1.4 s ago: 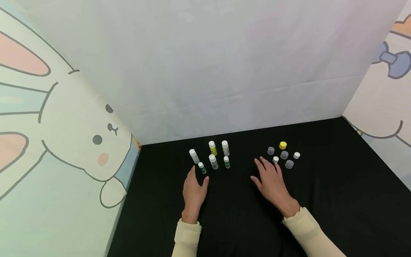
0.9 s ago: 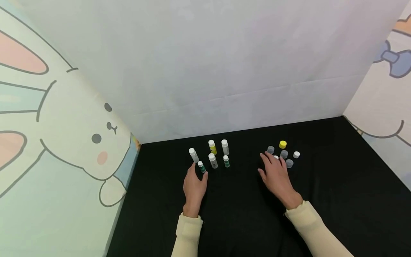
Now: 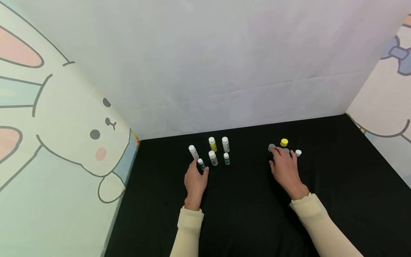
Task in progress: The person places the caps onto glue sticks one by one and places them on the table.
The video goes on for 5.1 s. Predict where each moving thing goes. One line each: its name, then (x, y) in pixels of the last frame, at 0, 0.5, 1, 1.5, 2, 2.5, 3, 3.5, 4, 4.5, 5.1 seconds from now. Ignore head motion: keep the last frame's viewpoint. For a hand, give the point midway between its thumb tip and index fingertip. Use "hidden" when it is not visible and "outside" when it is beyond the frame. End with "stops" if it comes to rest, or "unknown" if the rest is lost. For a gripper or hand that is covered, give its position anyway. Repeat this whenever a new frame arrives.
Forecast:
small green-and-white glue stick: (202, 164) (202, 164) (202, 164) (201, 165) (201, 166) (204, 168) (209, 170) (215, 172) (219, 173) (221, 173) (224, 175)
small white cap: (276, 157) (276, 157) (276, 157) (275, 158) (272, 160) (264, 162) (255, 165) (247, 170) (241, 171) (237, 172) (231, 174)
left hand: (202, 164) (203, 164) (203, 164) (202, 165) (203, 167) (206, 169) (210, 171) (215, 172) (220, 173) (222, 174) (224, 175)
right hand: (273, 156) (276, 156) (277, 157) (278, 157) (274, 159) (265, 162) (254, 167) (247, 172) (244, 174) (240, 176) (234, 180)

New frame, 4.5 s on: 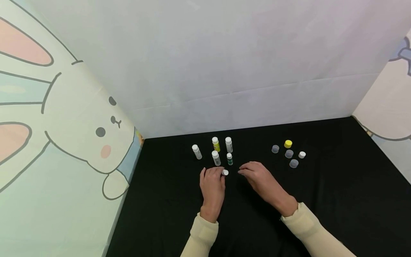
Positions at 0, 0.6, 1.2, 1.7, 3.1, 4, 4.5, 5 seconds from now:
small white cap: (240, 172) (234, 174) (231, 175) hidden hidden hidden hidden hidden
left hand: (225, 174) (227, 175) (229, 176) (230, 176) (232, 179) (232, 181) (231, 179) (228, 180)
right hand: (243, 176) (236, 180) (233, 182) stops

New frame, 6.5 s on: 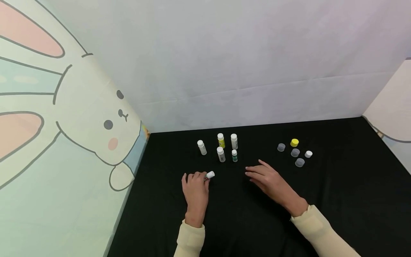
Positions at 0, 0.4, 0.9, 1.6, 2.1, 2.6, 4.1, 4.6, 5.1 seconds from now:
small green-and-white glue stick: (207, 177) (202, 179) (194, 180) (184, 182) (178, 184) (174, 185) (172, 188) stops
small white cap: (211, 174) (205, 176) (197, 177) (186, 178) (180, 180) (175, 182) stops
left hand: (208, 178) (202, 180) (193, 182) (183, 185) (176, 187) (171, 190) (169, 192) (169, 190) (176, 182)
right hand: (251, 180) (257, 178) (268, 175) (285, 169) (293, 167) (299, 166) stops

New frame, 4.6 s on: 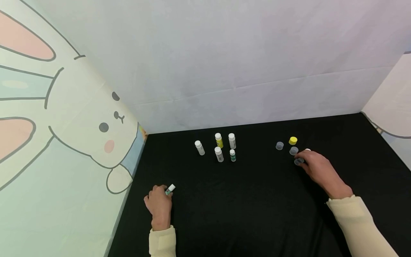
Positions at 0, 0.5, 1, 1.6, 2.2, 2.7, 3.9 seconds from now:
clear plastic cap: (299, 161) (297, 161) (295, 161) (289, 162) (284, 162) (277, 163) (267, 167)
left hand: (167, 192) (174, 184) (187, 175) (202, 166) (208, 164) (211, 162) (218, 159)
right hand: (301, 164) (299, 163) (298, 163) (292, 165) (285, 165) (280, 166) (269, 170)

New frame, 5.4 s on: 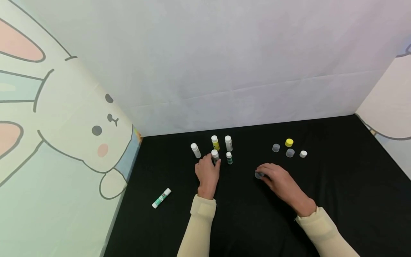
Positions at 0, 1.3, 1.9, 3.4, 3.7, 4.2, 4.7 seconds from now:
white-and-grey glue stick: (215, 157) (216, 158) (218, 163) (230, 174) (231, 176) (232, 178) (232, 179)
clear plastic cap: (259, 174) (257, 176) (253, 176) (243, 176) (241, 177) (239, 179) (240, 180)
left hand: (217, 160) (217, 160) (219, 165) (231, 177) (232, 178) stops
right hand: (261, 178) (259, 179) (255, 179) (243, 181) (243, 182) (241, 184) (241, 186)

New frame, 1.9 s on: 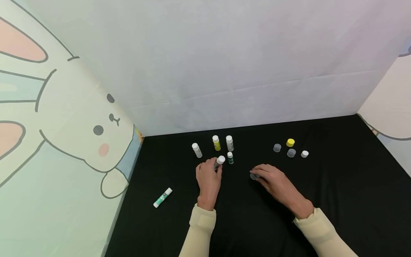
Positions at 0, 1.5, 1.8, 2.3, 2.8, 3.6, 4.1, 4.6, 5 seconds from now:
white-and-grey glue stick: (219, 163) (231, 174) (232, 176) (233, 177) (233, 179) (233, 180) stops
clear plastic cap: (254, 176) (244, 176) (242, 177) (240, 178) (241, 180) stops
left hand: (220, 165) (232, 176) (233, 178) (234, 180) (235, 180) (236, 182) stops
right hand: (256, 179) (244, 181) (244, 182) (242, 184) stops

